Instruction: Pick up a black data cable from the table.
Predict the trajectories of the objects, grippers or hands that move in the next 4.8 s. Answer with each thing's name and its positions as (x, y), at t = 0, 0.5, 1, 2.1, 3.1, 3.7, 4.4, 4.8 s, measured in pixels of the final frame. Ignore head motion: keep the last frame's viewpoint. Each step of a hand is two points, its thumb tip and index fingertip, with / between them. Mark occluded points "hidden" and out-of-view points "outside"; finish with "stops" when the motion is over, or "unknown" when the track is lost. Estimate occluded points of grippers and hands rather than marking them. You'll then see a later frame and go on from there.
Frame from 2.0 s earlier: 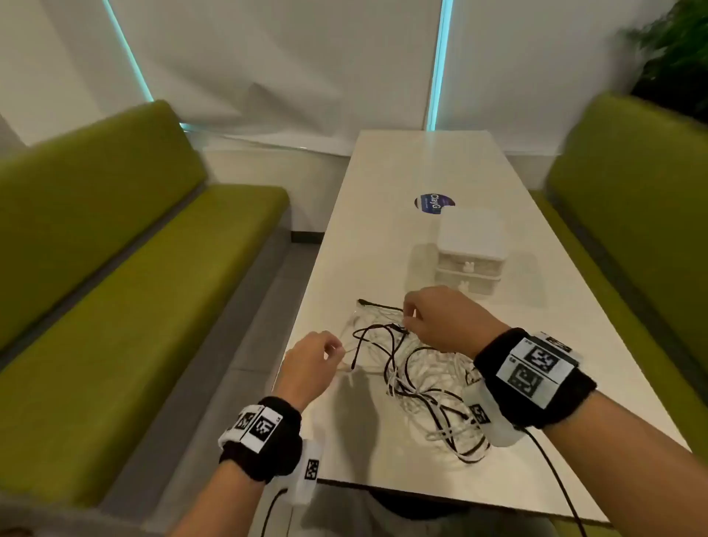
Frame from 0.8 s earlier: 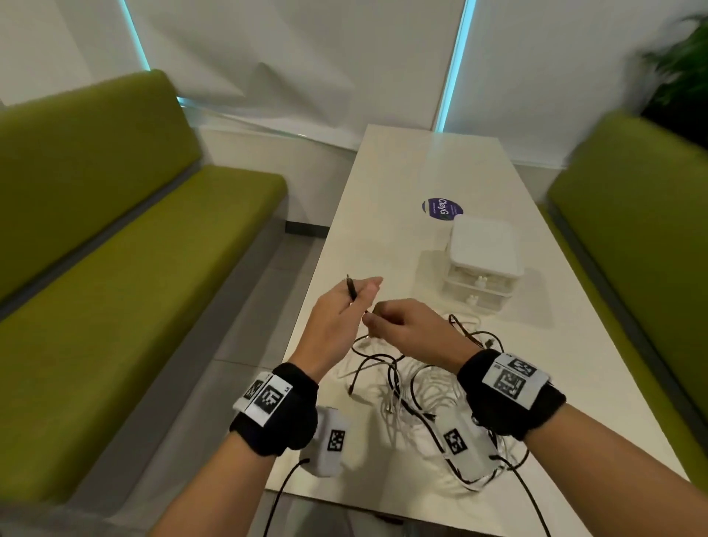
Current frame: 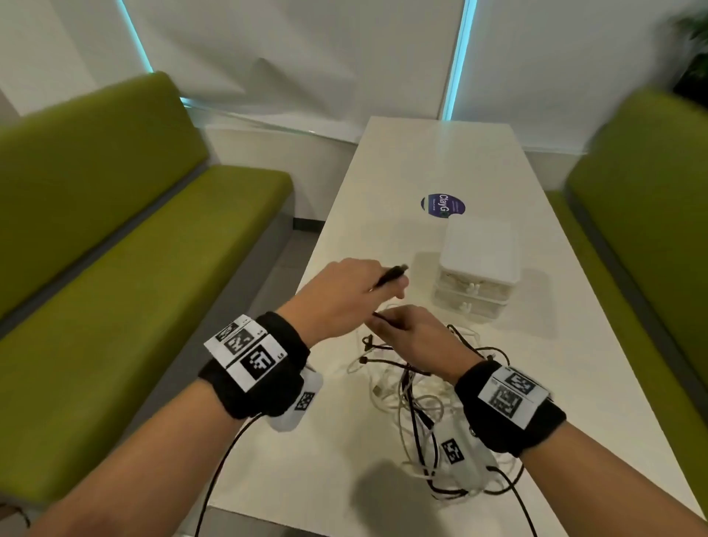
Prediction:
black data cable: (379, 316) (360, 329) (356, 319) (368, 346) (359, 346) (375, 364) (361, 351) (362, 335)
tangle of black and white cables: (426, 404) (424, 410) (419, 392) (421, 395) (430, 384) (438, 385) (435, 380) (441, 384)
left hand: (405, 275)/(395, 300) (346, 309)/(351, 319) (326, 264)/(348, 292) (344, 328)/(351, 341) (321, 327)/(344, 295) (351, 343)/(358, 354) (317, 314)/(326, 290) (383, 379)/(391, 364)
right hand: (365, 317)/(393, 342) (346, 335)/(380, 360) (362, 327)/(363, 349) (365, 363)/(373, 368) (365, 377)/(379, 389) (375, 394)/(385, 394) (387, 391)/(399, 405) (392, 384)/(395, 391)

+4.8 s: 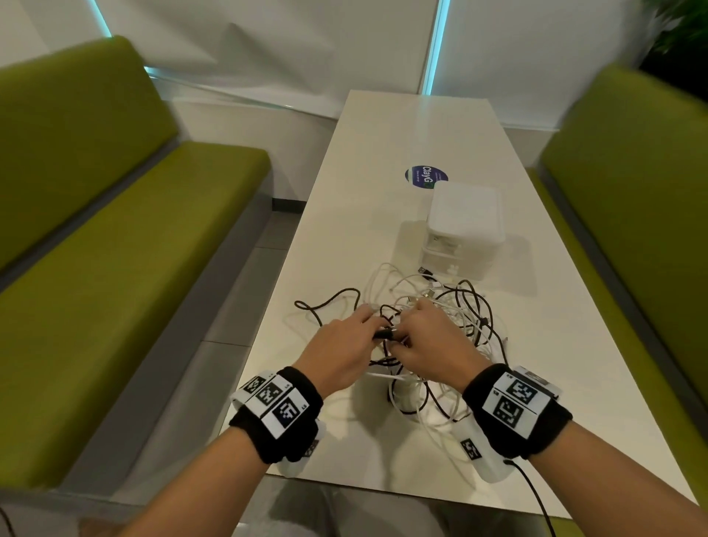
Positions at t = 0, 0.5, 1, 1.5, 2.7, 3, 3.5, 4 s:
black data cable: (356, 295) (365, 316) (340, 264) (327, 292) (341, 266) (355, 270) (357, 296) (331, 275)
tangle of black and white cables: (429, 345) (418, 348) (422, 343) (425, 343) (425, 362) (420, 361) (415, 364) (420, 370)
left hand: (378, 336)/(385, 322) (328, 299)/(334, 315) (372, 316)/(393, 292) (368, 326)/(374, 336) (371, 320)/(381, 331) (348, 286)/(359, 303) (325, 278)/(333, 281) (374, 311)/(381, 321)
right hand: (387, 339)/(390, 346) (390, 333)/(397, 344) (394, 330)/(400, 341) (395, 337)/(404, 348) (395, 331)/(393, 332) (402, 324)/(396, 314) (407, 320)/(413, 335) (402, 328)/(400, 329)

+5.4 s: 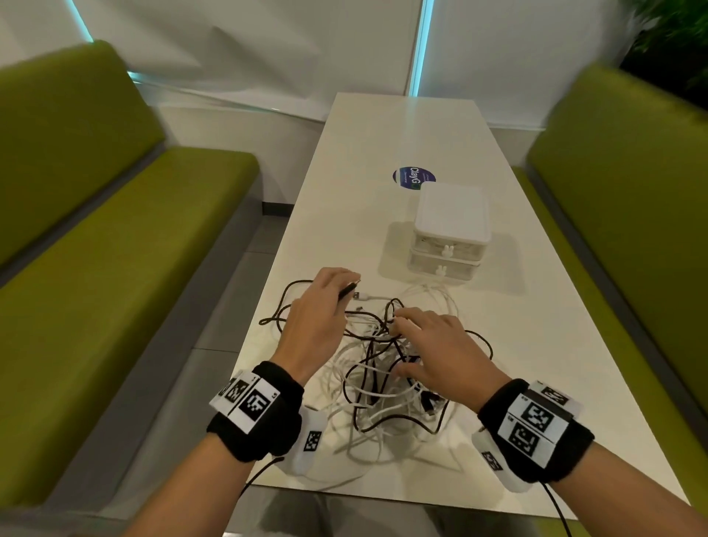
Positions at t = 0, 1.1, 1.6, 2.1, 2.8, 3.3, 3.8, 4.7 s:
black data cable: (282, 310) (283, 303) (282, 309) (352, 271) (303, 308) (358, 278) (340, 264) (325, 272)
left hand: (349, 287)/(359, 273) (367, 301)/(372, 304) (373, 287)/(376, 294) (320, 238)/(334, 246) (374, 309)/(414, 255) (345, 268)/(359, 274) (299, 255)/(320, 267) (380, 294)/(376, 240)
right hand: (390, 367)/(387, 328) (425, 364)/(427, 351) (373, 325)/(370, 318) (381, 362)/(387, 336) (402, 308)/(401, 314) (394, 324)/(413, 336) (382, 334)/(399, 345) (392, 301)/(403, 295)

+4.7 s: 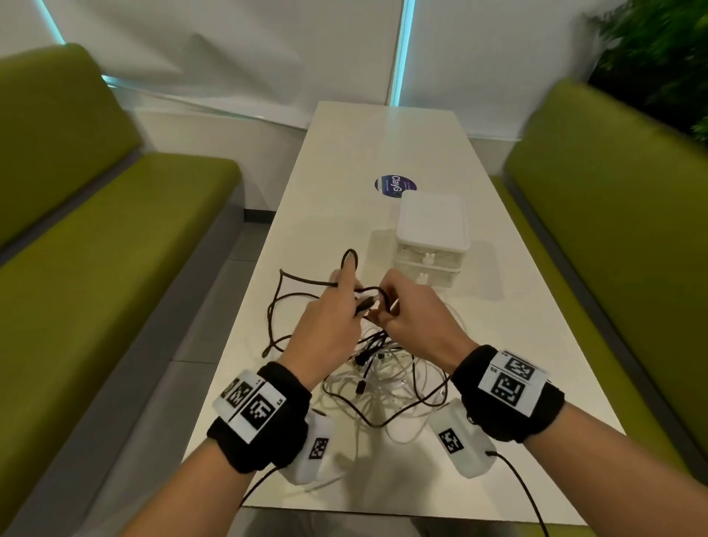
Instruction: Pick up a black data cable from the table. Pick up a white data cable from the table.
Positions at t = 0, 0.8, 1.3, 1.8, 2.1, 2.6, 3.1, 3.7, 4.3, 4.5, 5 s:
black data cable: (304, 282) (271, 298) (193, 313) (183, 318) (137, 353) (270, 274) (226, 341) (246, 330) (179, 221) (252, 248) (304, 243)
white data cable: hidden (361, 295) (361, 295) (361, 295) (360, 295) (358, 295) (343, 254) (349, 287) (314, 274) (318, 288) (354, 243)
tangle of black and white cables: (385, 374) (370, 381) (377, 378) stops
left hand: (361, 303)/(356, 250) (253, 244)/(256, 257) (65, 243)/(28, 221) (117, 280)/(135, 282) (118, 241)/(142, 259) (282, 259)/(307, 293) (300, 253)/(320, 264) (343, 250)/(346, 280) (195, 178)/(263, 219) (276, 223)/(297, 254) (305, 244)/(322, 248)
right hand: (373, 310)/(383, 304) (365, 356)/(364, 322) (335, 328)/(343, 317) (316, 333)/(324, 323) (299, 308)/(305, 307) (358, 296)/(363, 289) (337, 258)/(340, 259) (345, 290)/(348, 264) (347, 282)/(348, 290) (340, 281)/(355, 294) (343, 269)/(364, 287)

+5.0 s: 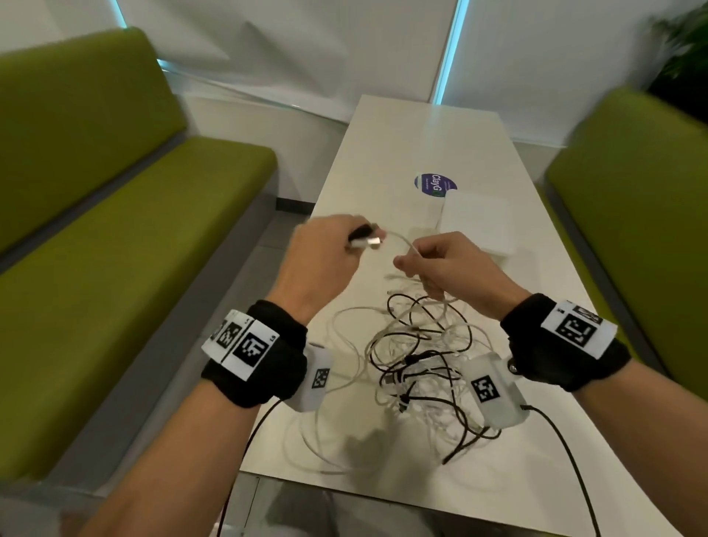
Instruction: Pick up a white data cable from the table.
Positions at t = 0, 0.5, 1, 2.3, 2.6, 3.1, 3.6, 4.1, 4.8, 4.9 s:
black data cable: (360, 231) (239, 184) (265, 203) (257, 219) (272, 321) (242, 329) (194, 344) (246, 337) (277, 343) (277, 343)
white data cable: (400, 237) (345, 228) (336, 233) (336, 227) (306, 252) (291, 260) (226, 319) (261, 306) (282, 315) (282, 315)
left hand: (361, 232)/(376, 238) (268, 173)/(285, 198) (279, 193)/(300, 203) (255, 225)/(253, 207) (361, 284)/(389, 266) (249, 248)/(267, 251) (185, 267)/(190, 280) (275, 239)/(291, 264) (368, 319)/(376, 327) (374, 310)/(379, 322)
right hand: (395, 261)/(414, 280) (401, 282)/(419, 301) (404, 258)/(408, 289) (400, 267)/(401, 293) (390, 269)/(387, 292) (361, 302)/(364, 308) (351, 321)/(356, 330) (387, 314)/(392, 322) (430, 336)/(439, 340) (426, 326)/(435, 334)

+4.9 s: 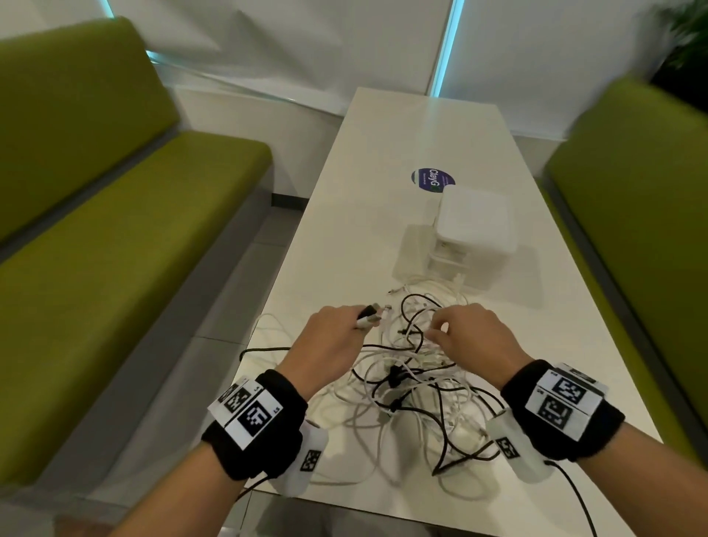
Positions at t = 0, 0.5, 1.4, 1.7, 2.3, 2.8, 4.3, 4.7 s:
black data cable: (265, 349) (268, 346) (270, 342) (252, 223) (267, 344) (241, 195) (260, 233) (256, 358)
white data cable: (271, 319) (277, 301) (283, 304) (301, 281) (278, 303) (235, 208) (251, 246) (264, 322)
black data cable: (416, 299) (409, 317) (373, 304) (373, 283) (414, 292) (335, 247) (356, 222) (383, 252)
left hand: (368, 314)/(373, 326) (389, 279)/(392, 311) (370, 257)/(387, 303) (269, 201)/(311, 257) (389, 290)/(391, 302) (254, 183)/(274, 210) (272, 212)/(294, 260) (383, 281)/(383, 314)
right hand: (423, 329)/(432, 337) (400, 289)/(421, 306) (366, 312)/(381, 331) (388, 295)/(432, 318) (385, 298)/(408, 314) (385, 294)/(422, 322) (393, 287)/(425, 318) (371, 311)/(390, 337)

